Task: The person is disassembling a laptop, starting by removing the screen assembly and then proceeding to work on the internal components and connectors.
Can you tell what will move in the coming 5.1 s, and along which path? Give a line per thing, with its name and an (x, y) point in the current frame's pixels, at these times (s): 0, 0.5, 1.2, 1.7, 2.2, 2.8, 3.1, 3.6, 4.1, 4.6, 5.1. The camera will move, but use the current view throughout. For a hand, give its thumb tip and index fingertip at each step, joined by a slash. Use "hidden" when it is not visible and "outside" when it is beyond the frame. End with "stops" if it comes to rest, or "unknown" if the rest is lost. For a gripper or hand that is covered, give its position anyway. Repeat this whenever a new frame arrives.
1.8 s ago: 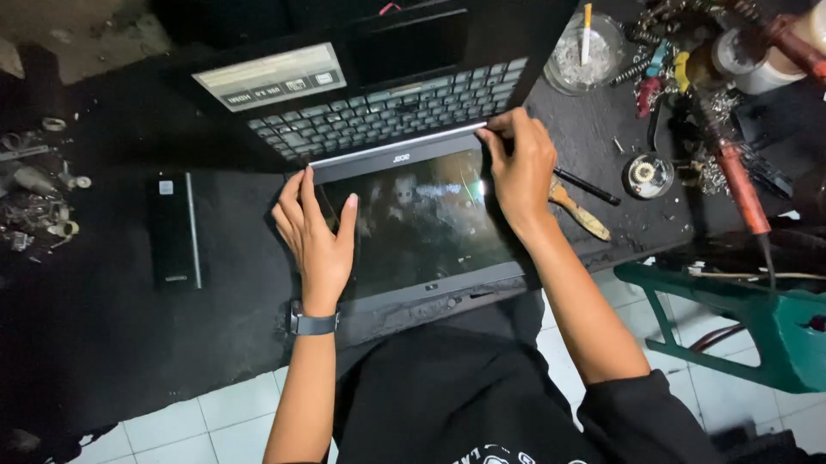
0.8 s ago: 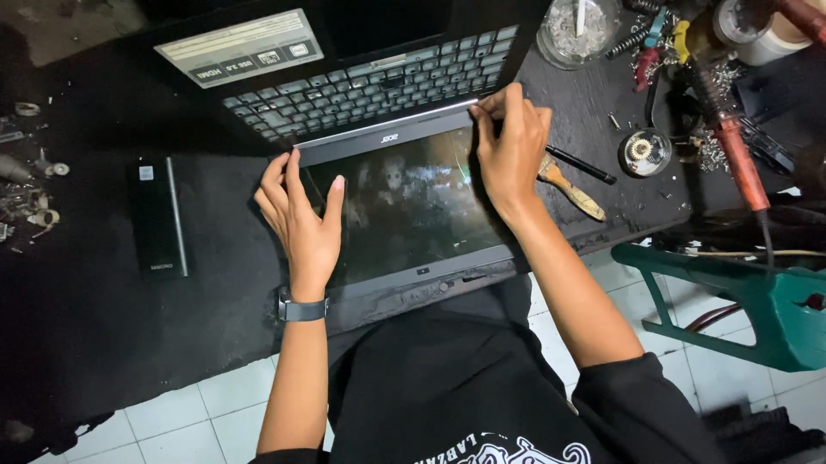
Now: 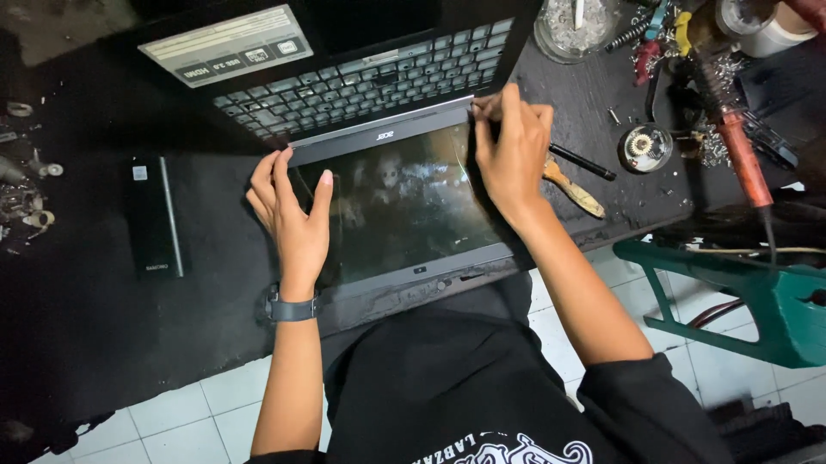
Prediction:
Acer laptop with bottom cover removed: (377, 122) (377, 122) (377, 122) (373, 148) (408, 204) stops
left hand: (325, 178)/(294, 153) (327, 174)/(294, 150) (329, 177)/(299, 153) (304, 186)/(292, 180) (201, 225)/(206, 211) (360, 189)/(331, 141) (358, 183)/(328, 142) outside outside outside (293, 200)/(277, 147)
right hand: (484, 110)/(489, 118) (477, 141)/(471, 110) (474, 135)/(464, 114) (422, 27)/outside (481, 263)/(471, 260) (433, 160)/(427, 127) (403, 140)/(398, 111) (397, 138)/(388, 105) (393, 131)/(383, 100) (394, 131)/(384, 101) (403, 140)/(395, 113)

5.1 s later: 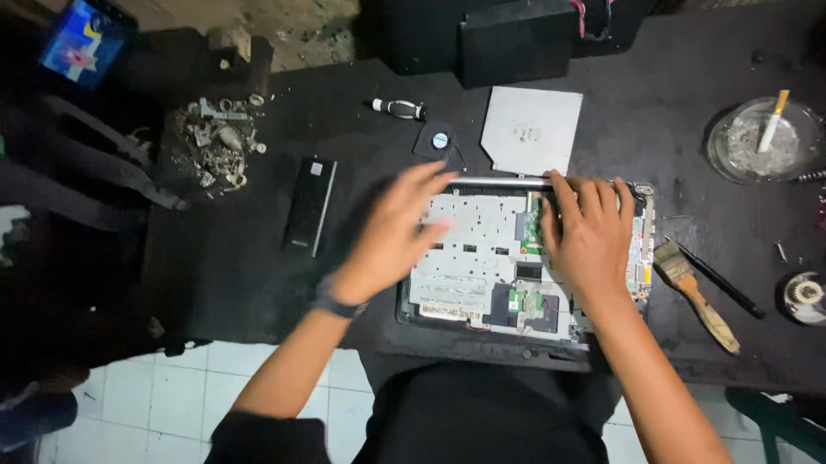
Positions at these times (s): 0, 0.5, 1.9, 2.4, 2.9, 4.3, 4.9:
left hand: (445, 223)/(454, 177) (474, 185)/(478, 182) (470, 191)/(468, 190) (430, 185)/(435, 185) (432, 183)/(436, 184) (486, 190)/(486, 187) (461, 190)/(463, 189)
right hand: (549, 203)/(551, 179) (576, 194)/(571, 183) (569, 191)/(573, 189) (574, 188)/(580, 188) (558, 188)/(567, 184) (512, 187)/(521, 186) (551, 195)/(562, 185)

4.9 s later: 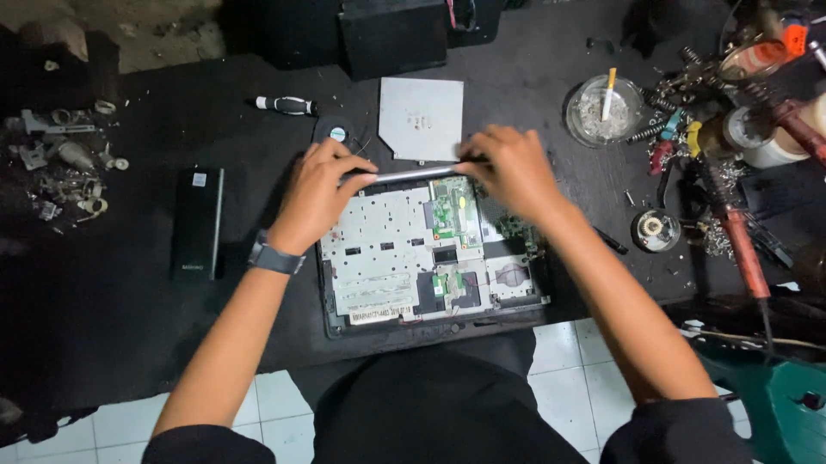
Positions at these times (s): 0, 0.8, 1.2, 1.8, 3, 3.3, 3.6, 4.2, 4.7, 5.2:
thin antenna wire: hidden hidden hidden hidden hidden hidden hidden (353, 147) (383, 233) (391, 257)
left hand: (371, 175)/(372, 174) (348, 173)/(347, 176) (394, 182)/(406, 172) (404, 165)/(404, 164) (325, 177)/(322, 162) (338, 182)/(338, 177) (340, 186)/(339, 183) (324, 144)/(336, 143) (418, 274)/(435, 281) (439, 303)/(439, 310)
right hand: (455, 169)/(464, 159) (478, 162)/(485, 161) (439, 169)/(437, 161) (417, 166)/(418, 160) (480, 156)/(489, 157) (480, 162)/(490, 161) (480, 162)/(489, 163) (457, 309)/(451, 306) (444, 324)/(457, 287) (444, 298)/(451, 276)

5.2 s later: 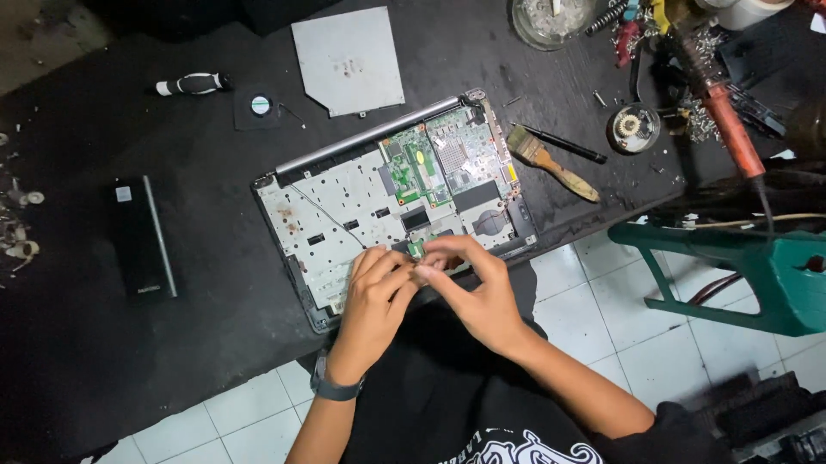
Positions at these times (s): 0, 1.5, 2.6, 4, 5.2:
left hand: (419, 272)/(421, 279) (425, 263)/(438, 251) (425, 263)/(437, 252) (459, 202)/(455, 174) (419, 246)/(419, 250)
right hand: (421, 268)/(423, 243) (463, 205)/(456, 199) (460, 198)/(456, 191) (474, 139)/(465, 136) (473, 193)/(469, 184)

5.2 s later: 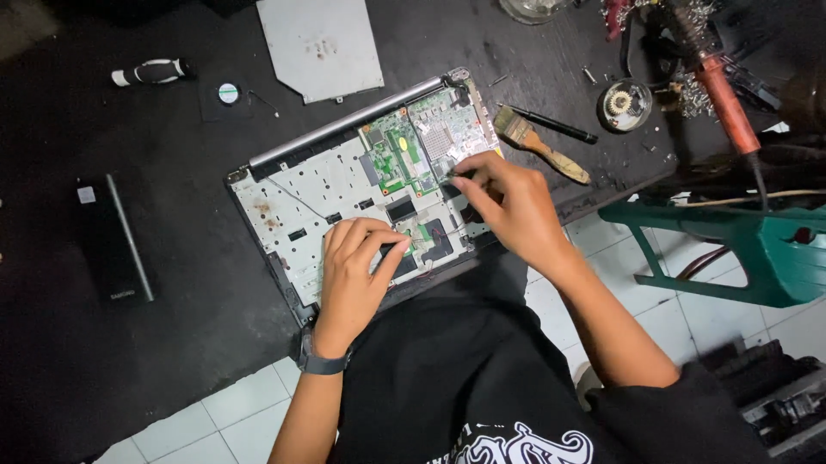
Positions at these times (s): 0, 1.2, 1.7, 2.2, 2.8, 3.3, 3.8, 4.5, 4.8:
thin antenna wire: (330, 224) (330, 222) (330, 222) (329, 221) (329, 221) (329, 221) (330, 224) (386, 206) (371, 199)
left hand: (404, 241)/(405, 244) (404, 242)/(405, 243) (404, 243)/(404, 244) (404, 243)/(404, 244) (403, 242)/(404, 245) (404, 243)/(404, 244) (402, 241)/(404, 240) (393, 216)/(395, 199) (356, 206)/(364, 198)
right hand: (461, 181)/(456, 171) (448, 185)/(440, 181) (448, 182)/(441, 178) (447, 184)/(446, 181) (448, 184)/(446, 183) (450, 184)/(447, 181) (458, 170)/(467, 173) (441, 145)/(436, 153) (434, 142)/(437, 139)

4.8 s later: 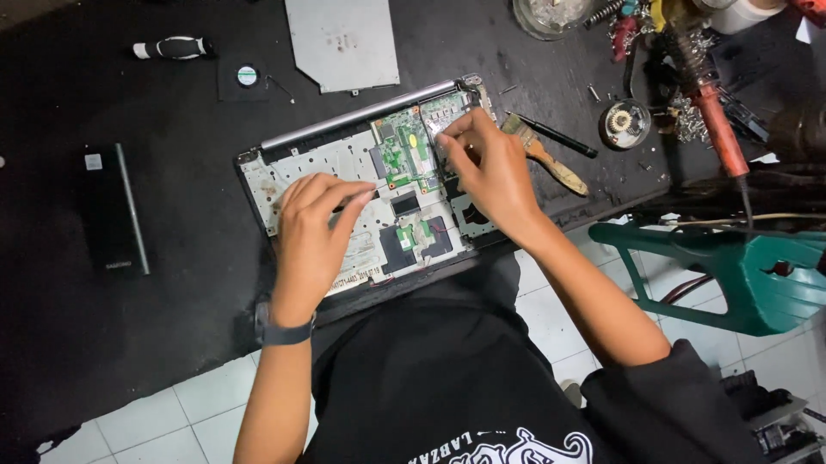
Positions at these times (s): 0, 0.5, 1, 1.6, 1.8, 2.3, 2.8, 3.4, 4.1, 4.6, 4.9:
thin antenna wire: (379, 188) (399, 173) (399, 172) (405, 165) (329, 165) (336, 154) (340, 158) (342, 153) (345, 156) (375, 156) (375, 156)
left hand: (365, 192)/(373, 187) (391, 179)/(398, 170) (388, 181)/(398, 170) (402, 173)/(407, 162) (423, 168)/(423, 147) (434, 183)/(431, 132) (437, 178)/(429, 133) (443, 179)/(431, 134) (440, 182)/(443, 147) (371, 221)/(376, 190) (370, 274)/(355, 227)
right hand: (445, 140)/(448, 137) (439, 139)/(439, 134) (440, 138)/(438, 133) (436, 137)/(435, 129) (430, 130)/(432, 125) (431, 120)/(448, 123) (457, 128)/(455, 123) (467, 139)/(459, 113) (474, 155)/(469, 146) (512, 181)/(509, 173) (505, 206)/(514, 195)

